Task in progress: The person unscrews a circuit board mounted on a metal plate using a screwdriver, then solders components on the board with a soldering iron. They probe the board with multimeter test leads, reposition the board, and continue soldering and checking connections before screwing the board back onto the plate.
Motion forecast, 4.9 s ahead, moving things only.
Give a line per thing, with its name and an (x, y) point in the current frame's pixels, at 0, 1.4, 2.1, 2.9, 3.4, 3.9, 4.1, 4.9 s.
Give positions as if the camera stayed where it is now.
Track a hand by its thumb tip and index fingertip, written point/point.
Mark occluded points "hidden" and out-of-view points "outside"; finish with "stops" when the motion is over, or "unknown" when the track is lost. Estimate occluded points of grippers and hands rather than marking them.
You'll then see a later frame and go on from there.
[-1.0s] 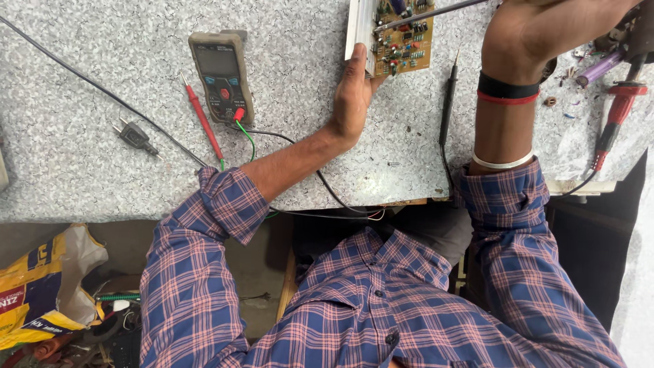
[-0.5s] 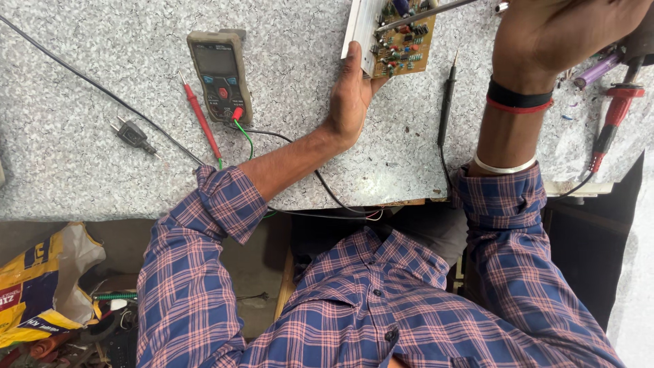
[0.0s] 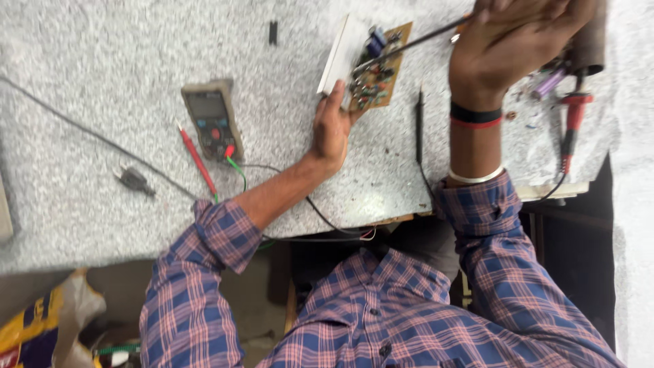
circuit board with metal plate: (365, 63) (355, 69) (361, 68) (353, 69) (349, 65) (349, 68) (348, 68) (371, 85)
long screwdriver with teal handle: hidden (530, 29) (541, 12) (498, 28) (492, 39) (521, 43) (529, 47) (541, 27)
left hand: (339, 84)/(361, 79) (339, 91)/(350, 85) (333, 80)/(351, 93) (323, 83)/(338, 70) (317, 85)/(328, 68) (315, 84)/(345, 85) (318, 83)/(345, 83) (342, 90)/(372, 87)

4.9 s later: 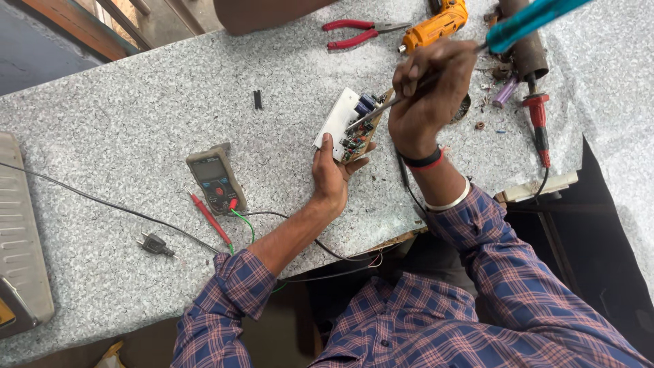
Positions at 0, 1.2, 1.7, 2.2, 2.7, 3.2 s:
long screwdriver with teal handle: (470, 53) (455, 50) (457, 48) (459, 57) (468, 60) (471, 63)
left hand: (326, 134)/(353, 126) (326, 135)/(351, 127) (332, 138)/(353, 130) (341, 141)/(356, 133) stops
right hand: (471, 58)/(441, 58) (459, 66)/(437, 53) (457, 61)/(435, 54) (461, 74)/(443, 55) (465, 77)/(439, 69) (469, 77)/(437, 73)

